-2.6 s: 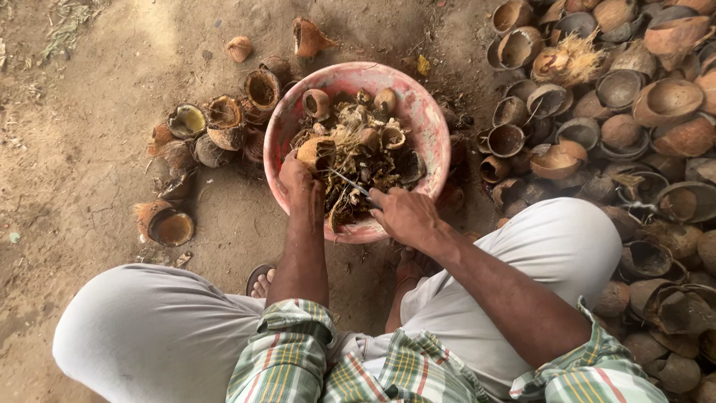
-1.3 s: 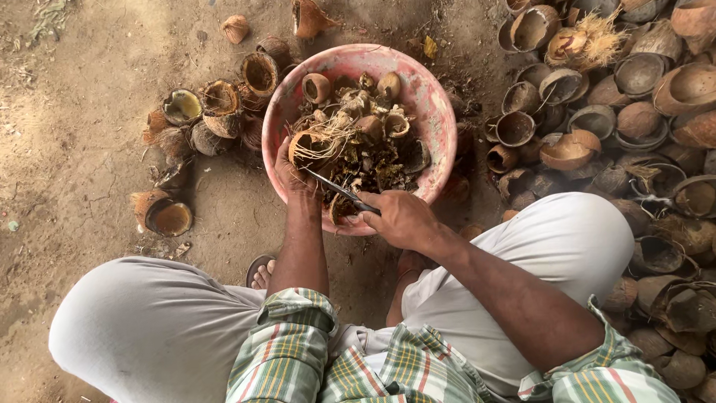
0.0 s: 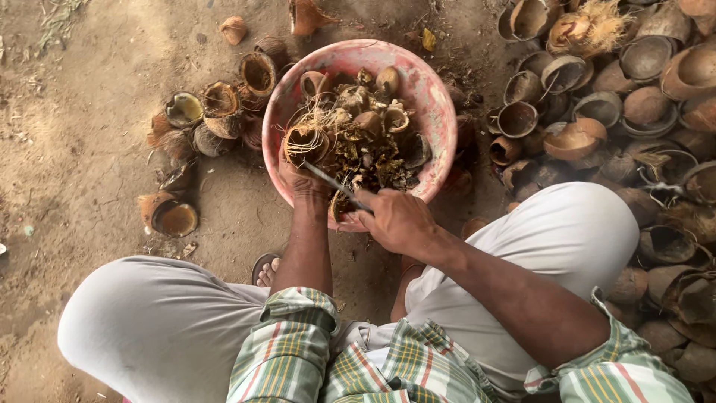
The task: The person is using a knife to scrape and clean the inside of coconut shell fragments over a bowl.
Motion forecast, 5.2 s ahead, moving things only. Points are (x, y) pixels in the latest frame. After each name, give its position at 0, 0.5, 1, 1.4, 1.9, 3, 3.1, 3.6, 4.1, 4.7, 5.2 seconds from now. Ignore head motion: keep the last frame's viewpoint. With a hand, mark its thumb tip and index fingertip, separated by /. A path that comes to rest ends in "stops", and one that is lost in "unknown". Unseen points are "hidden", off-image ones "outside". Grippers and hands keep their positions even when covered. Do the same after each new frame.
knife with dark handle: (337, 185) (344, 184) (337, 185) (339, 182) (336, 181) (350, 178) (351, 172) (360, 172) (344, 149) (341, 165) (332, 187)
fibrous coconut shell half: (305, 144) (316, 149) (307, 147) (306, 147) (311, 145) (314, 134) (316, 132) (324, 121) (312, 122) (297, 145) (294, 152)
left hand: (281, 138)/(296, 126) (289, 133)/(304, 122) (286, 134)/(301, 123) (290, 129)/(305, 119) (293, 129)/(306, 121) (294, 129)/(304, 123) (295, 129)/(305, 123) (322, 119)/(305, 107) (293, 121)/(291, 114) (268, 136)/(288, 118) (269, 141)/(292, 122)
right hand: (361, 216)/(359, 197) (359, 208)/(366, 198) (354, 213)/(355, 190) (349, 207)/(357, 198) (351, 211)/(359, 203) (368, 207)/(366, 186) (366, 198)/(372, 187) (370, 195)/(373, 187) (367, 185)/(367, 158) (371, 198)/(370, 170) (362, 219)/(358, 191)

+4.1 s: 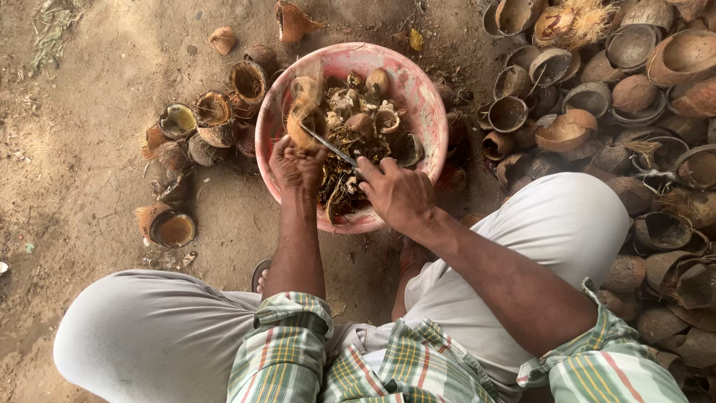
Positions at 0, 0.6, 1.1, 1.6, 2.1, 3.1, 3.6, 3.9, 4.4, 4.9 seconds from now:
knife with dark handle: (337, 151) (334, 166) (326, 189) (318, 190) (322, 192) (321, 195) (323, 193) (334, 188) (321, 191) (326, 188)
fibrous coconut shell half: (305, 127) (292, 149) (289, 157) (287, 155) (287, 157) (287, 155) (289, 153) (297, 148) (284, 154) (287, 150)
left hand: (287, 125)/(284, 119) (262, 142)/(282, 123) (264, 147)/(285, 127) (261, 144)/(282, 126) (261, 145)/(282, 128) (258, 143)/(279, 125) (262, 141)/(284, 121) (267, 135)/(290, 115) (256, 147)/(277, 125) (258, 147)/(278, 124)
right hand: (361, 186)/(361, 159) (365, 198)/(363, 170) (357, 219)/(352, 192) (355, 221)/(353, 198) (355, 222)/(353, 199) (350, 228)/(349, 200) (343, 220)/(346, 196) (340, 214)/(346, 191) (346, 218)/(346, 196) (352, 217)/(347, 192)

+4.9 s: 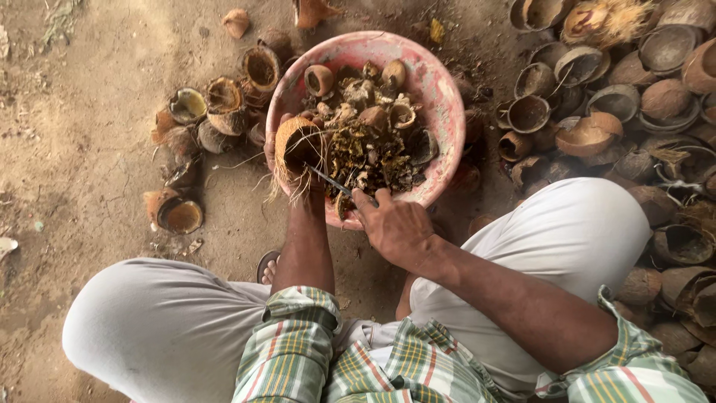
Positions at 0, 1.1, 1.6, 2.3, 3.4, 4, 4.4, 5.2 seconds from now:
knife with dark handle: (337, 185) (341, 189) (348, 175) (383, 160) (369, 147) (367, 173) (347, 188) (357, 175)
fibrous coconut shell half: (299, 143) (303, 148) (311, 136) (327, 125) (312, 130) (330, 143) (315, 148) (318, 146)
left hand: (269, 139)/(290, 116) (278, 140)/(291, 119) (290, 129)/(301, 119) (329, 116)/(318, 105) (291, 122)/(307, 115) (307, 134)/(324, 120) (290, 136)/(312, 121) (305, 131)/(322, 120)
right hand: (361, 215)/(358, 189) (368, 216)/(364, 191) (371, 202)/(369, 180) (411, 190)/(415, 173) (401, 190)/(405, 161) (384, 204)/(389, 181) (367, 215)/(364, 191) (383, 208)/(380, 189)

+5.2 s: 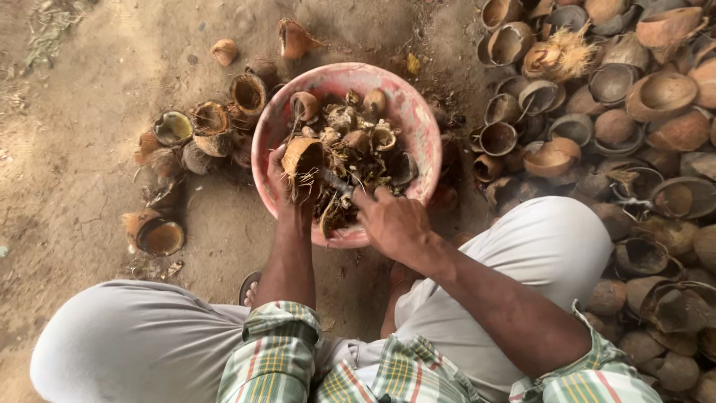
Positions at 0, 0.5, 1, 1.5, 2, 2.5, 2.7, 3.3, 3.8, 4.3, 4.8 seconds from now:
knife with dark handle: (341, 185) (351, 166) (356, 157) (357, 163) (352, 169) (343, 192) (342, 180) (347, 184) (343, 197) stops
left hand: (291, 142)/(307, 132) (290, 139)/(310, 131) (298, 141)/(311, 132) (299, 139)/(309, 132) (298, 140)/(309, 133) (295, 142)/(306, 134) (292, 143)/(304, 134) (278, 144)/(291, 130) (276, 145)/(289, 130) (280, 147)/(295, 132) (283, 145)/(297, 129)
right hand: (366, 216)/(363, 199) (381, 191)/(370, 168) (385, 181)/(378, 164) (385, 184)/(379, 167) (378, 186)/(373, 170) (361, 222)/(356, 195) (360, 215)/(359, 190) (363, 208)/(361, 184) (366, 224)/(357, 203) (365, 221)/(360, 202) (363, 223)/(361, 197)

